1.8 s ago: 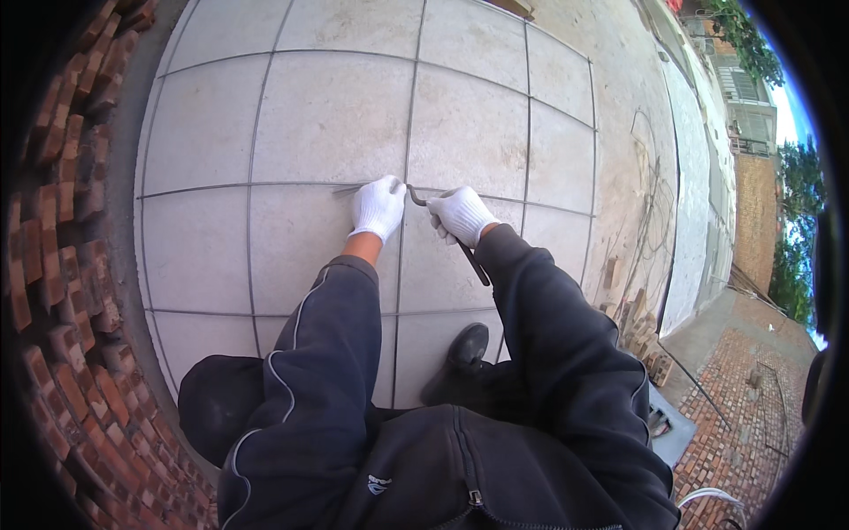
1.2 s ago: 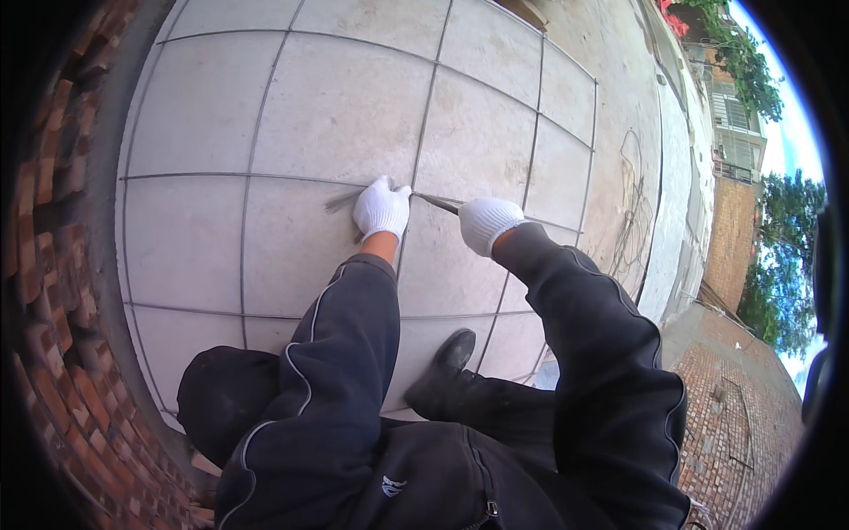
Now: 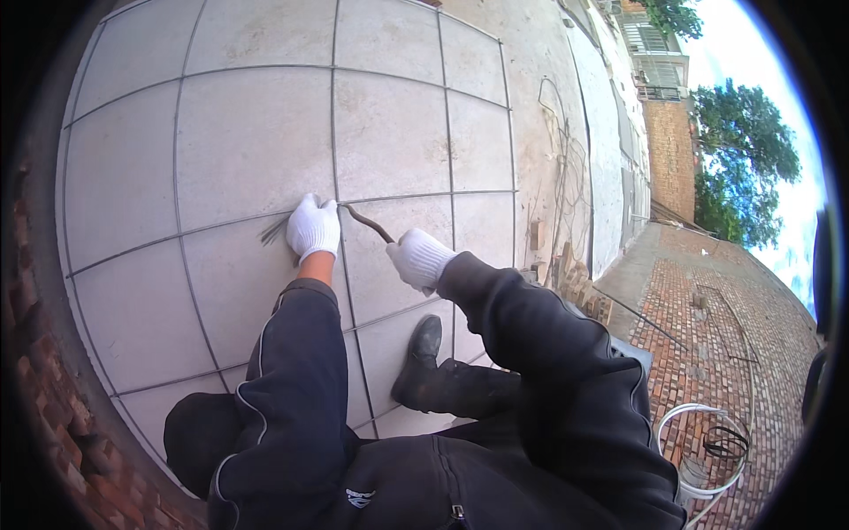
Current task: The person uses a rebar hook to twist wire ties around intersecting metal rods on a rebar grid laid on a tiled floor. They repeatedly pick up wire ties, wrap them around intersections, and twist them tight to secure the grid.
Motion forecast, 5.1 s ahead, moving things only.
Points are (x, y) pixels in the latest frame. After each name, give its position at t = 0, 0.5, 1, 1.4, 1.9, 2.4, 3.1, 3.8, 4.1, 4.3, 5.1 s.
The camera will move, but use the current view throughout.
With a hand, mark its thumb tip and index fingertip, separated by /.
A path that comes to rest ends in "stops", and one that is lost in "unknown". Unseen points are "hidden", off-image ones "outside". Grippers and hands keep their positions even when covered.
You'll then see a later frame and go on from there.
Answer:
metal rebar hook: (387, 238) (371, 242) (391, 213) (392, 199) (395, 204) (384, 205) (386, 218) (483, 214) (464, 215) (446, 248) (456, 260)
bundle of wire ties: (284, 224) (281, 225) (285, 221) (282, 224) (281, 228) (280, 229) (282, 222) (357, 212) (439, 237) (430, 272) (382, 271)
left hand: (331, 201)/(316, 202) (326, 201)/(314, 204) (328, 197)/(318, 200) (327, 199)/(314, 202) (324, 200)/(317, 201) (323, 199)/(314, 200) (323, 198)/(313, 200) (323, 158)/(361, 162) (404, 178)/(447, 174) (390, 229)/(428, 206) (417, 271)/(412, 252)
right hand: (400, 276)/(409, 275) (369, 264)/(377, 265) (394, 226)/(400, 224) (389, 211)/(389, 208) (396, 209)/(386, 203) (385, 211)/(380, 209) (369, 234)/(375, 228) (462, 230)/(457, 242) (438, 226)/(425, 226) (423, 266)/(419, 268) (436, 283)/(426, 276)

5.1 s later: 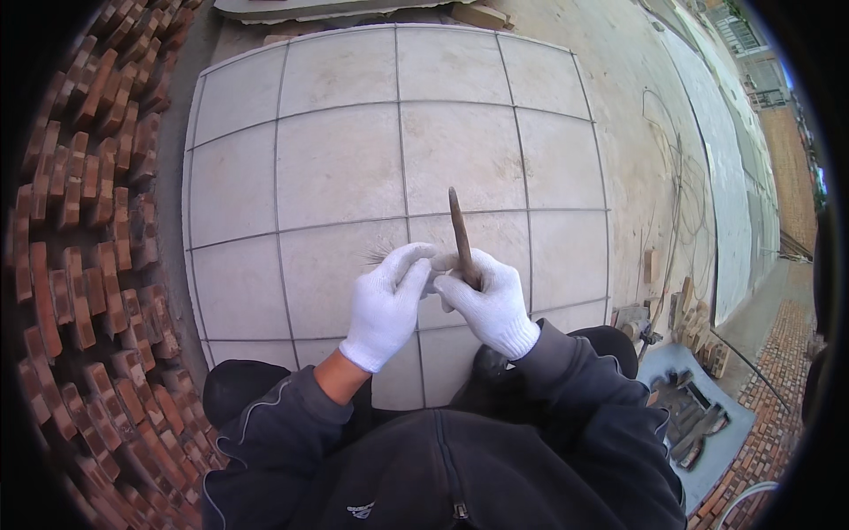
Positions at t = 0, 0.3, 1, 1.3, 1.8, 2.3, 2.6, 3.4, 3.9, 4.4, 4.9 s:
metal rebar hook: (466, 258) (495, 234) (485, 269) (498, 272) (499, 252) (497, 252) (500, 251) (499, 239) (504, 235) (480, 238) (463, 281)
bundle of wire ties: (395, 262) (392, 275) (400, 302) (410, 328) (419, 338) (422, 348) (425, 349) (410, 334) (402, 320) (402, 320) (348, 272)
thin wire tie: (432, 276) (438, 276) (443, 282) (459, 290) (454, 279) (452, 289) (452, 289) (457, 277) (450, 276) (433, 275) (335, 183)
left hand: (425, 265)/(430, 250) (393, 254)/(397, 238) (433, 291)/(436, 289) (446, 297)/(449, 296) (440, 282)/(448, 290) (431, 287)/(437, 299) (434, 288)/(440, 298) (445, 293)/(449, 293) (437, 293)/(438, 292) (425, 284)/(426, 286) (327, 190)/(338, 193)
right hand: (439, 276)/(438, 272) (466, 240)/(465, 252) (457, 269)/(464, 287) (473, 266)/(478, 277) (471, 261)/(461, 256) (468, 276)/(450, 262) (468, 274)/(456, 269) (465, 256)/(467, 261) (466, 253)/(463, 253) (447, 247)/(448, 253) (447, 279)/(446, 278)

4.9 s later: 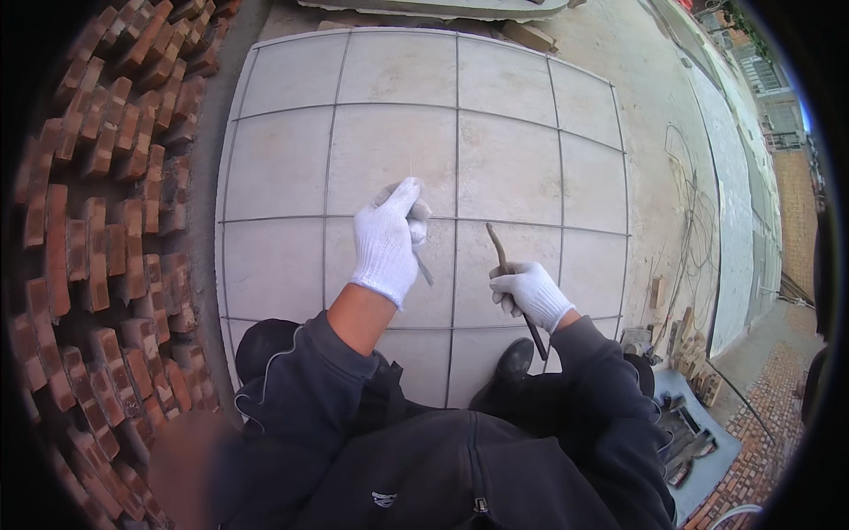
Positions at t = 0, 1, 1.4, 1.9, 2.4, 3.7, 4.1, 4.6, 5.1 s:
metal rebar hook: (511, 285) (438, 280) (436, 275) (427, 258) (406, 226) (412, 203) (349, 173) (352, 175) (362, 180)
bundle of wire ties: (421, 262) (418, 193) hidden hidden hidden (351, 247) (362, 248) stops
thin wire tie: (419, 176) (389, 121) (372, 150) (354, 183) (341, 210) (351, 210) (350, 207) (342, 209) (338, 209)
left hand: (412, 181)/(420, 186) (396, 131)/(401, 136) (393, 135)/(397, 139) (364, 142)/(369, 146) (345, 218)/(349, 222) (357, 215)/(366, 221) (355, 211)/(364, 216) stops
right hand: (497, 281)/(494, 280) (427, 281)/(432, 284) (426, 278)/(432, 282) (418, 264)/(427, 266) (411, 222)/(415, 222) (415, 204)/(425, 199) (346, 180)/(360, 176) (351, 182)/(366, 175) (363, 184)/(379, 183)

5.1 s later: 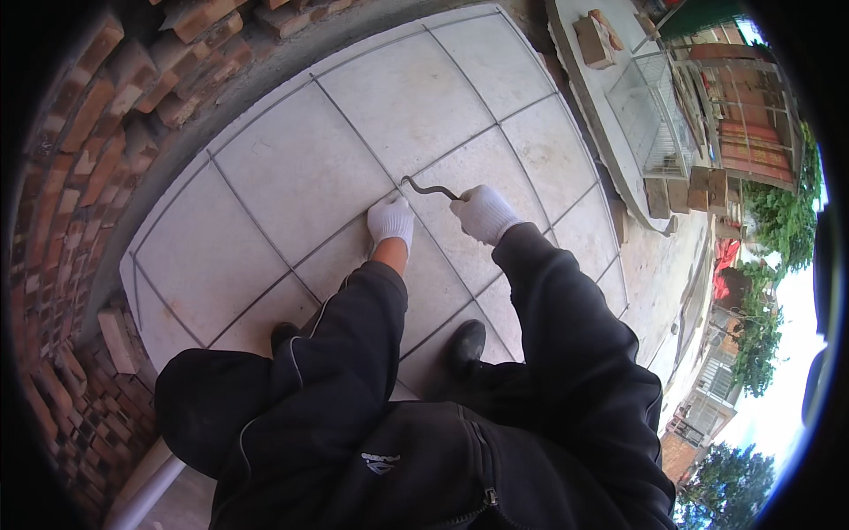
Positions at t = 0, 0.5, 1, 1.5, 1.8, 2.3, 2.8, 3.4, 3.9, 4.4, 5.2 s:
metal rebar hook: (455, 199) (448, 206) (457, 190) (455, 210) (458, 211) (458, 213) (461, 207) (454, 209) (468, 180) (474, 220) (464, 232)
bundle of wire ties: (369, 235) (354, 222) (350, 229) (352, 229) (353, 217) (349, 218) (349, 220) (348, 220) hidden hidden hidden
left hand: (399, 199)/(403, 205) (391, 191)/(387, 202) (394, 187)/(389, 196) (392, 188)/(388, 197) (405, 180)/(389, 193) (395, 187)/(390, 198) (398, 187)/(394, 196) stops
right hand: (455, 204)/(461, 214) (448, 215)/(454, 220) (469, 198)/(472, 203) (476, 211)/(479, 214) (478, 219)/(483, 222) (478, 221)/(482, 224) (467, 215)/(481, 219) (474, 212)/(480, 214) (479, 184)/(495, 189) (487, 221)/(491, 244) (469, 228)/(474, 249)

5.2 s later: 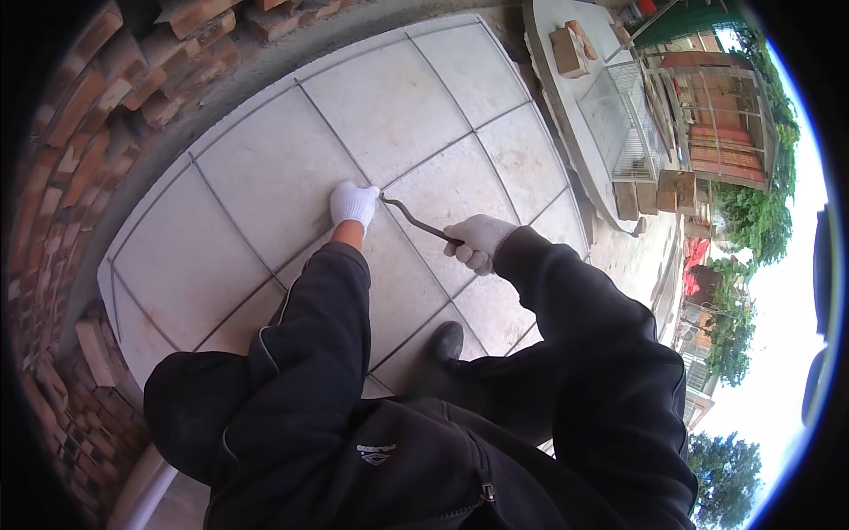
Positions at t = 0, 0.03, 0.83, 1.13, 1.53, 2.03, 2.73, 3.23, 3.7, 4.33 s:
metal rebar hook: (443, 236) (442, 238) (449, 208) (456, 205) (435, 234) (602, 237) (545, 317) (524, 310) (509, 303) (553, 281)
bundle of wire ties: hidden hidden hidden hidden (421, 159) (476, 184) (525, 305) (481, 288) (456, 271) (451, 236)
thin wire tie: hidden hidden hidden hidden hidden hidden hidden (506, 299) (485, 295) (523, 242)
left hand: (375, 189)/(366, 197) (376, 189)/(367, 197) (373, 182)/(372, 193) (369, 165)/(372, 177) (383, 88)/(441, 110) (486, 140)/(505, 111) (543, 260)/(558, 246) (508, 294)/(514, 261) (480, 264)/(486, 234) (459, 245)/(495, 189)
right hand: (447, 232)/(452, 252) (445, 233)/(450, 254) (446, 215)/(462, 226) (459, 218)/(460, 220) (419, 225)/(424, 241) (562, 226)/(554, 223) (529, 306)/(526, 293) (503, 308)/(496, 302) (496, 305)/(490, 300) (528, 282)/(516, 279)

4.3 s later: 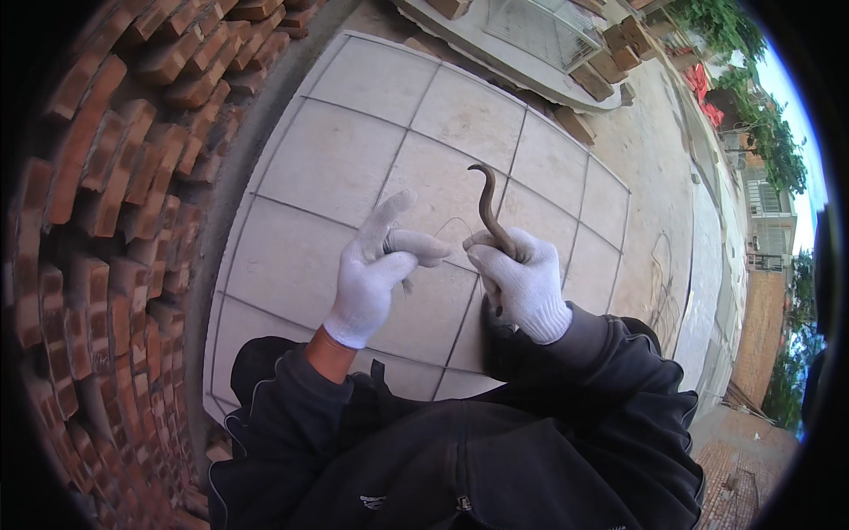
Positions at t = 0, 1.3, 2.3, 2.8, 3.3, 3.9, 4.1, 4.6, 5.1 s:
metal rebar hook: (500, 235) (476, 245) (498, 254) (498, 221) (491, 228) (501, 212) (502, 216) (537, 245) (460, 349)
bundle of wire ties: (395, 254) (395, 239) (416, 285) (417, 299) (418, 308) (414, 298) (420, 303) (441, 285) (475, 273)
thin wire tie: (454, 221) (446, 257) (463, 255) (458, 240) (459, 266) (458, 249) (459, 250) (481, 248) (512, 207)
left hand: (404, 257)/(408, 197) (439, 269)/(443, 263) (452, 269)/(457, 266) (448, 259)/(460, 268) (444, 270)/(458, 282) (444, 262)/(455, 276) (447, 260)/(460, 271) (466, 246)/(471, 255) (500, 204)/(503, 211)
right hand: (475, 250)/(469, 251) (453, 253)/(458, 266) (476, 235)/(478, 250) (474, 229)/(464, 229) (467, 249)/(457, 243) (469, 225)/(470, 231) (471, 228)/(472, 234) (518, 242)/(514, 247) (452, 353)/(451, 356)

